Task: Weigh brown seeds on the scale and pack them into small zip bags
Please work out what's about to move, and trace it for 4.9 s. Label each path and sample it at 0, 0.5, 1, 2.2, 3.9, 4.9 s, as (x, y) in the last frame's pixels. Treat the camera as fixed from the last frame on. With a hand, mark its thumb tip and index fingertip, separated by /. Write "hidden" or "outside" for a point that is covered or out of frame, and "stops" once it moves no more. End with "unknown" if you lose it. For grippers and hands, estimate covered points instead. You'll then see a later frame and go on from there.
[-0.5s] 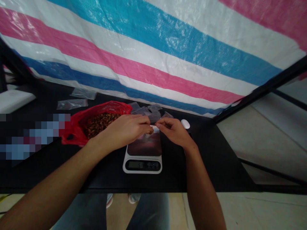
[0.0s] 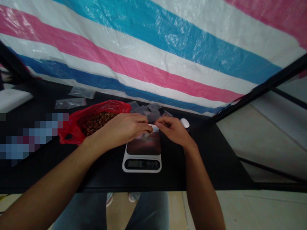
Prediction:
small clear zip bag: (167, 114) (167, 114) (166, 115) (168, 105) (137, 129) (137, 131)
left hand: (147, 131)/(152, 132) (150, 128)/(152, 129) (150, 129)/(152, 129) (154, 127)/(157, 106) (139, 135)/(141, 127) (140, 136)/(141, 133)
right hand: (156, 124)/(154, 127) (156, 124)/(154, 127) (161, 119)/(159, 121) (179, 106)/(178, 107) (150, 135)/(149, 127) (145, 134)/(143, 129)

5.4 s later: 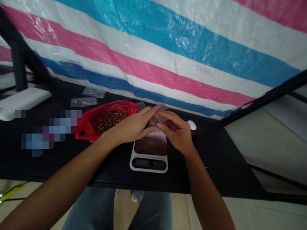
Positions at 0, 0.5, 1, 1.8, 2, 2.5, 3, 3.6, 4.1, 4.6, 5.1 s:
small clear zip bag: (153, 119) (152, 125) (152, 122) (153, 119) (156, 120) (155, 121) (157, 123) (161, 121) (159, 125) (161, 123) (179, 108)
left hand: (158, 127)/(161, 107) (164, 132)/(159, 128) (160, 129)/(159, 123) (158, 111)/(159, 112) (161, 114)/(164, 115) (160, 115)/(164, 119) (164, 118)/(161, 118) (159, 112)/(157, 115) (161, 117)/(159, 119) (162, 119)/(160, 120) (128, 103)/(124, 88)
right hand: (157, 125)/(157, 115) (161, 123)/(164, 116) (163, 124)/(166, 112) (161, 123)/(161, 120) (168, 118)/(166, 119) (167, 118)/(166, 120) (165, 119)/(165, 122) (169, 118)/(168, 119) (166, 121)/(165, 123) (167, 121)/(166, 123) (190, 107)/(187, 106)

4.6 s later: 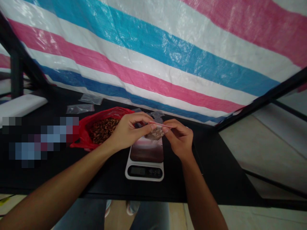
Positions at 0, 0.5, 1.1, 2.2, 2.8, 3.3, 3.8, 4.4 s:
small white measuring scoop: hidden hidden hidden (156, 138) (150, 138) stops
small clear zip bag: (156, 131) (174, 115) (168, 125) (167, 124) (167, 124) hidden hidden hidden
left hand: (158, 127)/(156, 128) (125, 111)/(121, 96) (117, 110)/(114, 99) (117, 124)/(121, 126) (146, 128)/(151, 128) (150, 137)/(158, 138) (151, 138)/(160, 136) (157, 137)/(161, 137)
right hand: (162, 128)/(161, 130) (184, 115)/(182, 113) (170, 120)/(169, 121) (162, 131)/(160, 131) (158, 134)/(154, 133) (161, 129)/(157, 129) stops

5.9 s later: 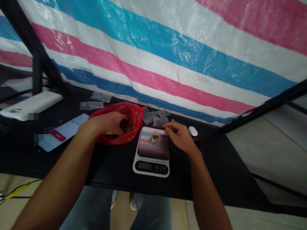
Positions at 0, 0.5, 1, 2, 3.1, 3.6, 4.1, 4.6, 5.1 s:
left hand: (119, 132)/(127, 125) (125, 119)/(128, 121) (131, 128)/(135, 127) (126, 129)/(132, 129) (137, 126)/(138, 128) (155, 135)/(157, 139) (157, 135)/(161, 140) (127, 132)/(133, 130) (131, 127)/(134, 130)

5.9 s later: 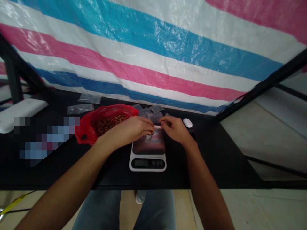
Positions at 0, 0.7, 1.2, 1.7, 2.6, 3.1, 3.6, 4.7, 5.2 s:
left hand: (153, 131)/(155, 138) (142, 130)/(145, 131) (149, 125)/(150, 128) (121, 131)/(125, 126) (137, 119)/(140, 118) (154, 130)/(155, 135) (152, 132)/(155, 135) (158, 133)/(162, 130) (123, 129)/(131, 127)

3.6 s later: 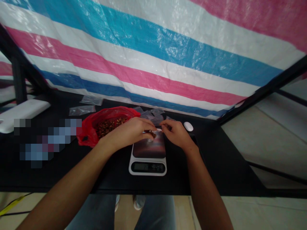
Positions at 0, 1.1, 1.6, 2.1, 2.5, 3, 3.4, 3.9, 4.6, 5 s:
left hand: (153, 135)/(156, 138) (159, 137)/(163, 134) (124, 132)/(132, 129) (128, 124)/(129, 125) (127, 124)/(127, 127) (153, 130)/(158, 135) (154, 133)/(158, 136) (147, 132)/(159, 135) (152, 133)/(158, 138) (151, 132)/(161, 133)
right hand: (163, 126)/(158, 127) (163, 127)/(158, 128) (163, 127)/(158, 128) (163, 127)/(158, 128) (163, 127)/(158, 127) (164, 127)/(159, 127) (164, 126)/(159, 127) (162, 127)/(158, 127) (150, 152)/(150, 156) (149, 151)/(149, 158)

